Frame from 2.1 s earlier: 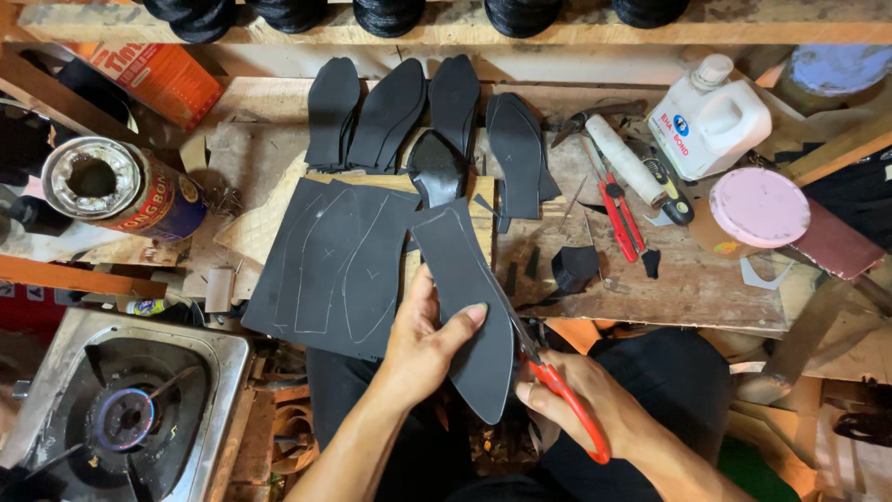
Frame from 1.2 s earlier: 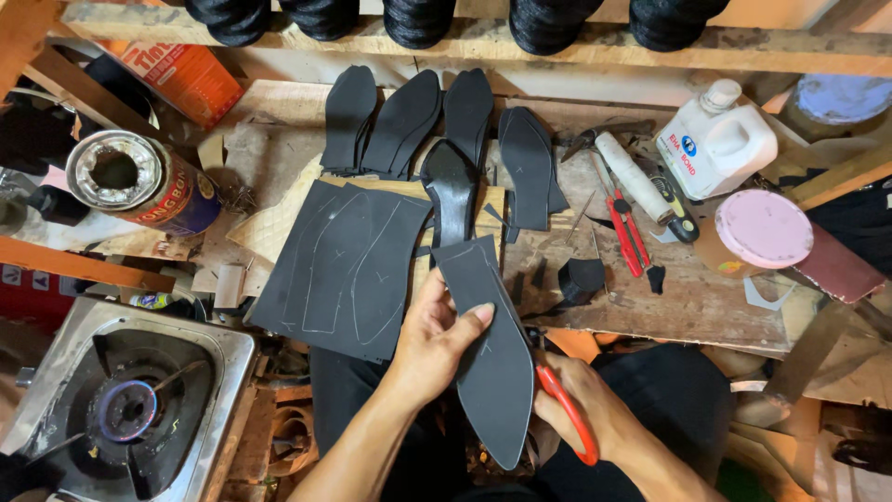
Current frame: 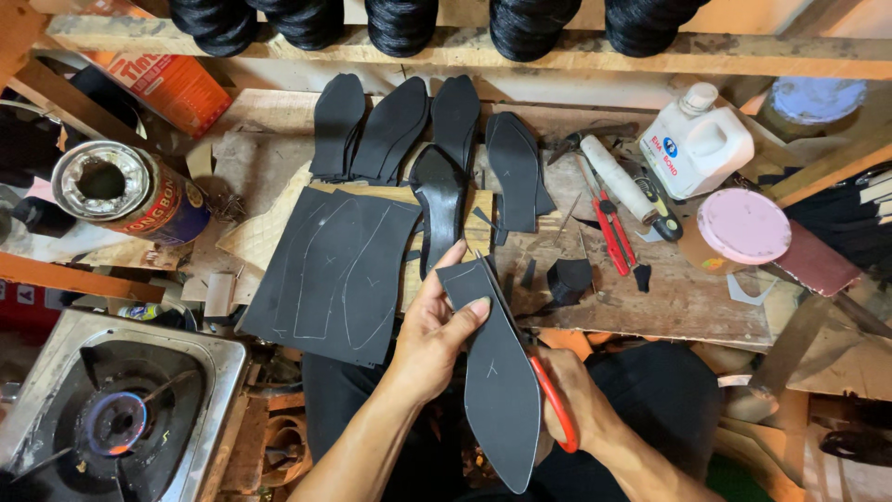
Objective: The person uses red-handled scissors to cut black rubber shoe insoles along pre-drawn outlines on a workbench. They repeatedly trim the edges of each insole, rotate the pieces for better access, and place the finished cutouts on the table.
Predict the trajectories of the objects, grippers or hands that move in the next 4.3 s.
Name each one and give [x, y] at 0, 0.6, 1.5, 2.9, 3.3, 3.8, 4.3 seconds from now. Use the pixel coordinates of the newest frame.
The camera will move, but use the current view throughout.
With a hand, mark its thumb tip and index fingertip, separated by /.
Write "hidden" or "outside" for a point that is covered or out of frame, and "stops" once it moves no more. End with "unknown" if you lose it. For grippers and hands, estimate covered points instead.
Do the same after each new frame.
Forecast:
red-handled scissors: [538, 368] [553, 384] [555, 389] [634, 262] [629, 265] [629, 254] [634, 247]
black rubber insole: [495, 371] [425, 369] [432, 369] [514, 165] [515, 166] [513, 157] [513, 157]
left hand: [484, 306]/[465, 246] [465, 329]/[474, 323] [476, 346]/[487, 335] [502, 221]/[492, 198] [513, 256]/[509, 221] [527, 217]/[524, 198] [524, 219]/[521, 199]
right hand: [515, 370]/[515, 381] [541, 410]/[551, 406] [538, 408]/[570, 413] [609, 272]/[620, 290] [607, 275]/[613, 285] [603, 265]/[612, 277] [603, 254]/[611, 262]

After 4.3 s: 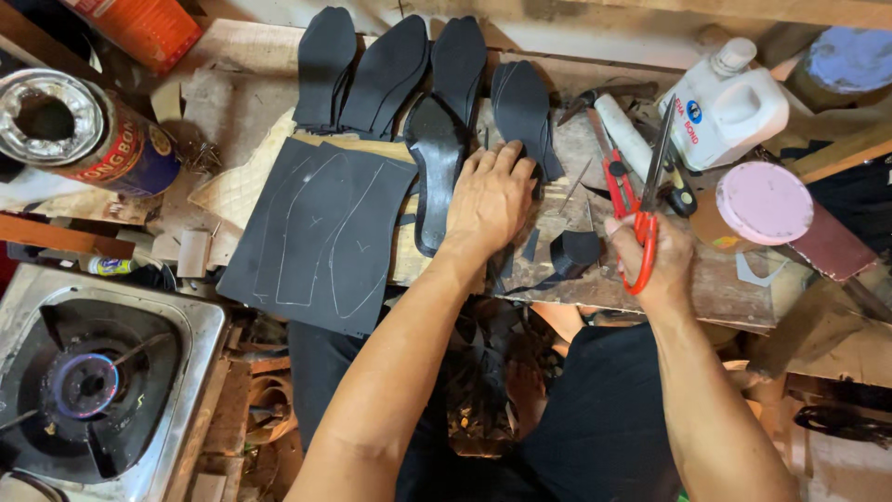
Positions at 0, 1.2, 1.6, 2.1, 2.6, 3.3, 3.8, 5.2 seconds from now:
red-handled scissors: [645, 220] [621, 207] [616, 203] [607, 199] [604, 196] [605, 192] [602, 200] [597, 202]
black rubber sheet with traced outlines: [333, 237] [333, 237] [333, 237] [333, 237] [333, 237] [333, 237] [333, 237] [344, 219]
left hand: [530, 184]/[528, 162] [529, 183]/[526, 162] [531, 184]/[527, 164] [529, 184]/[526, 164] [529, 184]/[525, 165] [530, 182]/[525, 165] [530, 186]/[528, 161] [394, 227]/[365, 177]
right hand: [612, 226]/[618, 236] [590, 221]/[604, 233] [586, 220]/[602, 233] [581, 215]/[594, 219] [579, 214]/[598, 233] [580, 210]/[597, 227] [579, 213]/[603, 232] [576, 211]/[606, 234]

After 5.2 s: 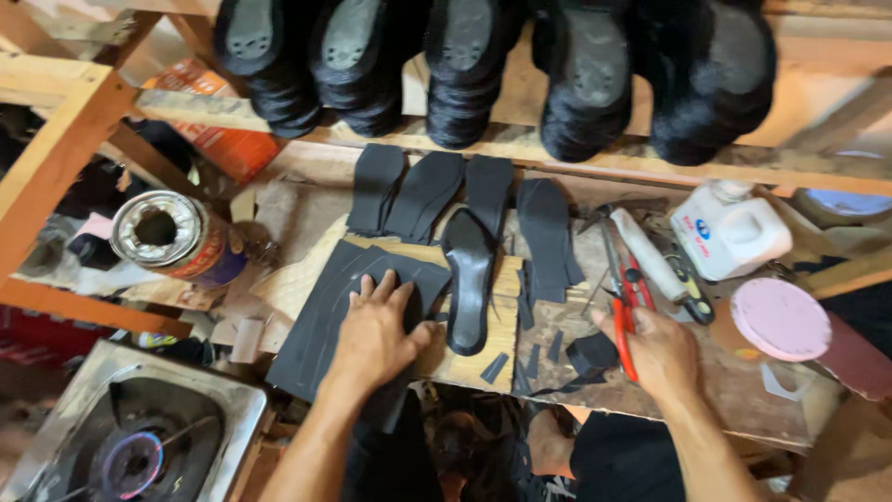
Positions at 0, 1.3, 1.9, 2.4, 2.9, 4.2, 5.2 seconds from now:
red-handled scissors: [617, 307] [622, 325] [577, 349] [564, 416] [546, 434] [531, 421] [534, 424]
black rubber sheet with traced outlines: [383, 314] [515, 343] [445, 291] [424, 267] [430, 261] [458, 274] [457, 275]
left hand: [429, 325]/[406, 279] [455, 371]/[442, 335] [444, 346]/[443, 305] [430, 322]/[421, 276] [439, 324]/[426, 270] [459, 338]/[450, 291] [463, 343]/[447, 287]
right hand: [597, 316]/[628, 338] [583, 359]/[576, 332] [549, 372]/[558, 360] [543, 441]/[552, 447] [525, 463]/[538, 466] [515, 447]/[519, 442] [518, 447]/[526, 451]

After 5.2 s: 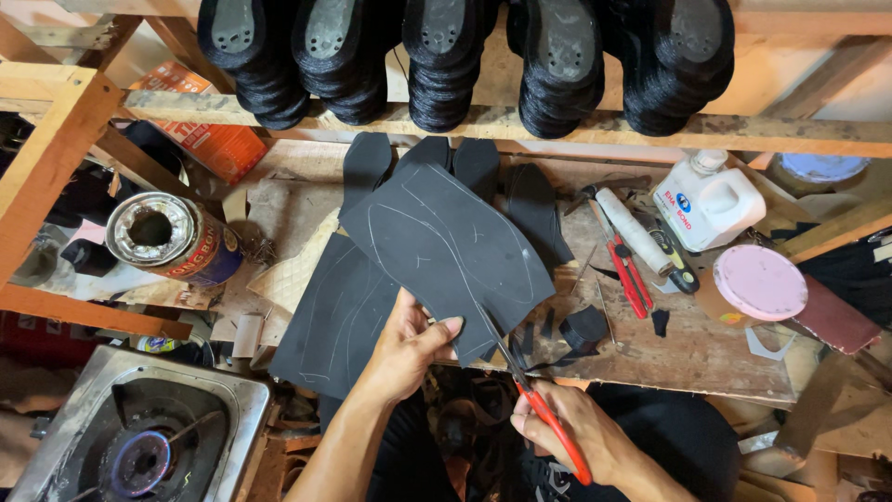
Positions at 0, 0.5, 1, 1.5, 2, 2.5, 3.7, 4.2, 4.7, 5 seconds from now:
red-handled scissors: [531, 396] [533, 398] [536, 403] [532, 397] [534, 401] [532, 399] [529, 375] stops
black rubber sheet with traced outlines: [449, 258] [450, 259] [450, 259] [455, 261] [464, 266] [458, 267] [468, 273] [476, 263] stops
left hand: [458, 322]/[440, 270] [458, 323]/[444, 273] [461, 323]/[448, 279] [461, 317]/[444, 271] [467, 325]/[454, 281] [461, 314]/[442, 274] [459, 309]/[439, 271] [467, 299]/[452, 260] [454, 272]/[429, 235] [457, 280]/[431, 240]
right hand: [516, 419]/[525, 423] [520, 419]/[536, 433] [523, 421]/[542, 438] [518, 417]/[529, 426] [518, 419]/[531, 432] [515, 416]/[529, 429] [512, 399]/[526, 415] [496, 370]/[516, 395] [501, 376]/[516, 394] [497, 368]/[502, 377]

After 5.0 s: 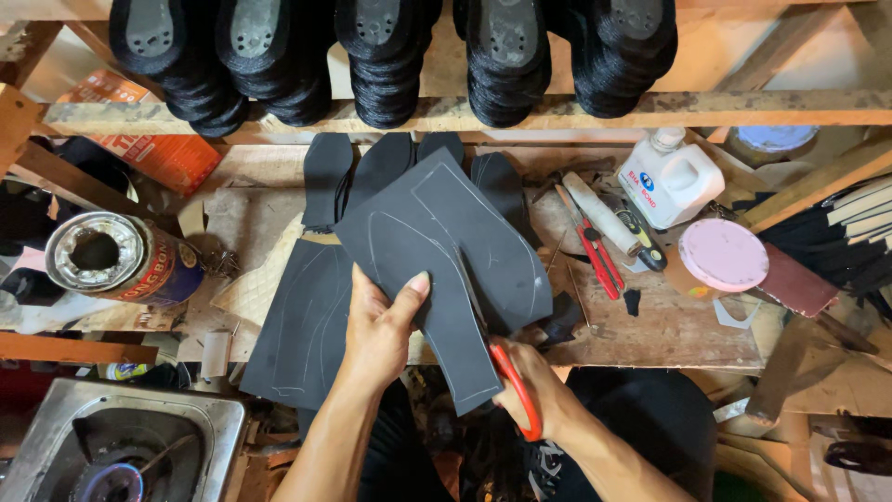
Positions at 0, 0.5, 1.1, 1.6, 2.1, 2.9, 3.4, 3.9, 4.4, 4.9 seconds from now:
red-handled scissors: [503, 363] [502, 368] [499, 364] [513, 377] [505, 368] [504, 363] [503, 366] [495, 357] [484, 343] [473, 327]
black rubber sheet with traced outlines: [446, 265] [449, 280] [454, 290] [460, 301] [464, 307] [459, 318] [449, 321] [447, 320] [446, 319] [437, 308]
left hand: [424, 279]/[395, 240] [430, 294]/[405, 250] [434, 305]/[414, 256] [435, 318]/[418, 264] [440, 329]/[425, 275] [440, 344]/[431, 286] [436, 347]/[429, 283] [434, 352]/[429, 288] [432, 353]/[432, 295] [424, 335]/[424, 282]
right hand: [471, 365]/[478, 373] [479, 377]/[481, 387] [494, 387]/[496, 397] [496, 402]/[510, 414] [491, 393]/[490, 395] [489, 386]/[489, 384] [491, 391]/[510, 398] [482, 383]/[482, 381] [467, 369]/[475, 370] [464, 353]/[470, 358]

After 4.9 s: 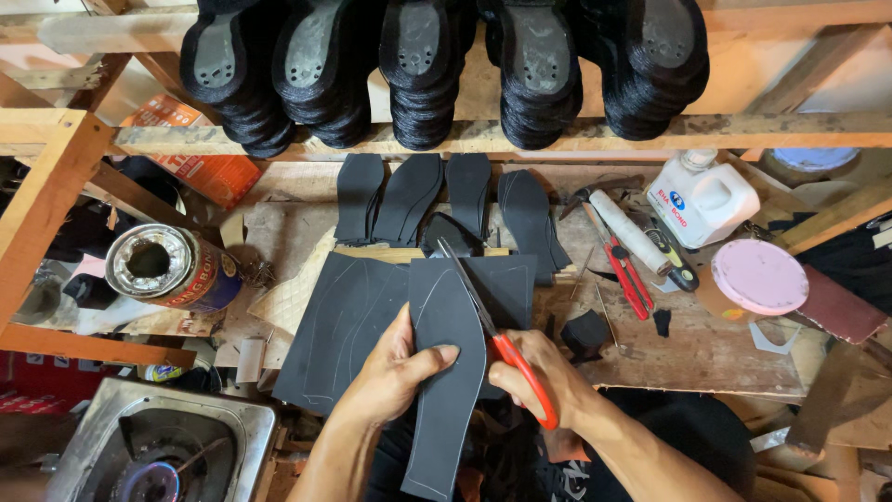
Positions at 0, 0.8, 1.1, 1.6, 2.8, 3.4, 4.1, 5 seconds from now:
red-handled scissors: [500, 343] [481, 322] [492, 333] [507, 368] [514, 377] [538, 396] [528, 380] [534, 400]
black rubber insole with white outline: hidden [422, 351] [415, 363] [447, 384] [442, 401] [427, 422] [412, 324] [396, 323]
left hand: [452, 349]/[452, 297] [421, 306]/[425, 281] [420, 319]/[422, 289] [452, 345]/[459, 307] [456, 364]/[466, 331] [453, 389]/[472, 354] [476, 342]/[466, 316] [458, 345]/[454, 327]
right hand: [491, 369]/[497, 374] [470, 344]/[497, 354] [476, 353]/[489, 367] [484, 388]/[471, 369] [497, 403]/[475, 379] [532, 429]/[542, 429] [509, 400]/[515, 406] [518, 426]/[530, 435]

